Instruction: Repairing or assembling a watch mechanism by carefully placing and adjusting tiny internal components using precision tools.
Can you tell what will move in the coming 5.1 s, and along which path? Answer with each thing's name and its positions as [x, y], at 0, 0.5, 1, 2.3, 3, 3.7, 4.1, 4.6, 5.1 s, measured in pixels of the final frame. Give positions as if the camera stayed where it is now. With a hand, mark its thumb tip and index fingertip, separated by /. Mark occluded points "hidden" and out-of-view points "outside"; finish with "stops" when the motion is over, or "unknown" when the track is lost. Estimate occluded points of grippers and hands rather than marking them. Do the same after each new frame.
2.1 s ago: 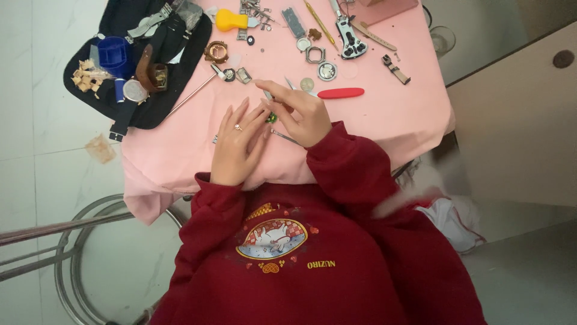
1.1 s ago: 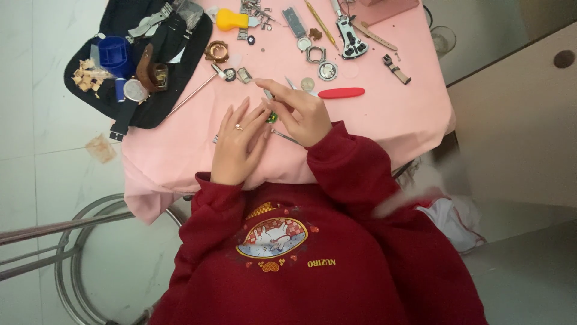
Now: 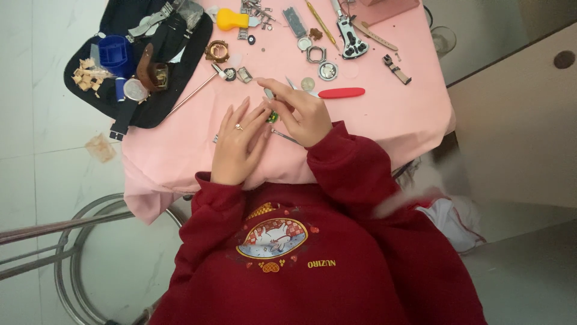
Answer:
left hand: [269, 133]/[273, 110] [269, 131]/[272, 110] [269, 133]/[272, 110] [270, 132]/[270, 105] [267, 130]/[259, 106] [261, 129]/[264, 111] [259, 127]/[268, 110] [260, 127]/[269, 110] [263, 130]/[268, 111]
right hand: [268, 102]/[260, 80] [268, 101]/[259, 81] [266, 102]/[258, 80] [268, 102]/[257, 82] [273, 96]/[265, 79] [278, 94]/[270, 76] [277, 96]/[268, 80] [276, 96]/[266, 81] [270, 101]/[257, 92]

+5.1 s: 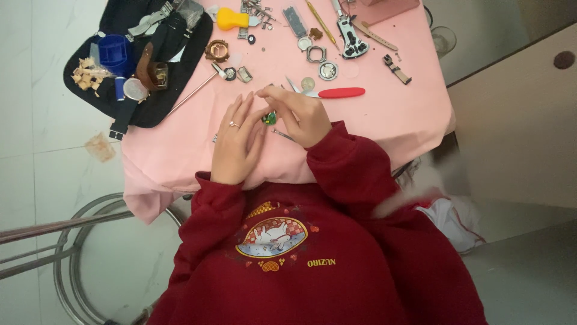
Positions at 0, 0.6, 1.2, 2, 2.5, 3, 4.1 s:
right hand: [270, 100]/[257, 91] [264, 104]/[258, 93] [268, 104]/[257, 94] [268, 100]/[262, 84] [265, 106]/[259, 86] [270, 102]/[259, 81] [268, 102]/[271, 94]

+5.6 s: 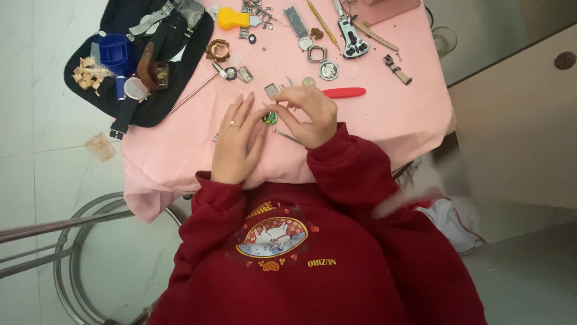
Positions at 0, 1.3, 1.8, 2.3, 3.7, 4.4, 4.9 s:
right hand: [272, 101]/[274, 95] [271, 99]/[273, 93] [273, 98]/[271, 88] [271, 97]/[273, 85] [267, 99]/[268, 82] [271, 99]/[272, 85] [274, 93]/[275, 86]

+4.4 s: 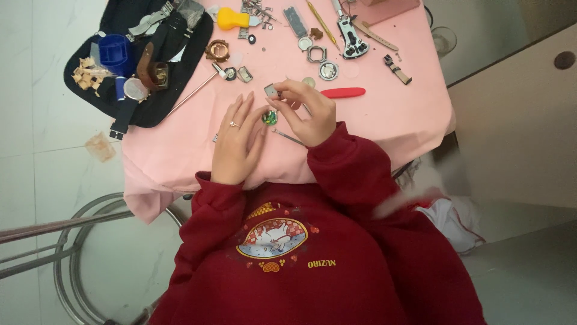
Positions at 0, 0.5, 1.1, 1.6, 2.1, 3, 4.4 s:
small precision screwdriver: [278, 97] [279, 101] [275, 105] [277, 107] [276, 108] [273, 109] hidden
left hand: [263, 130]/[268, 108] [259, 129]/[266, 116] [268, 130]/[267, 118] [265, 127]/[252, 110] [259, 125]/[265, 110] stops
right hand: [271, 99]/[272, 86] [274, 94]/[275, 86] [271, 96]/[269, 90] [271, 96]/[267, 86] [271, 97]/[268, 86] [267, 103]/[262, 90] [265, 109]/[256, 95]

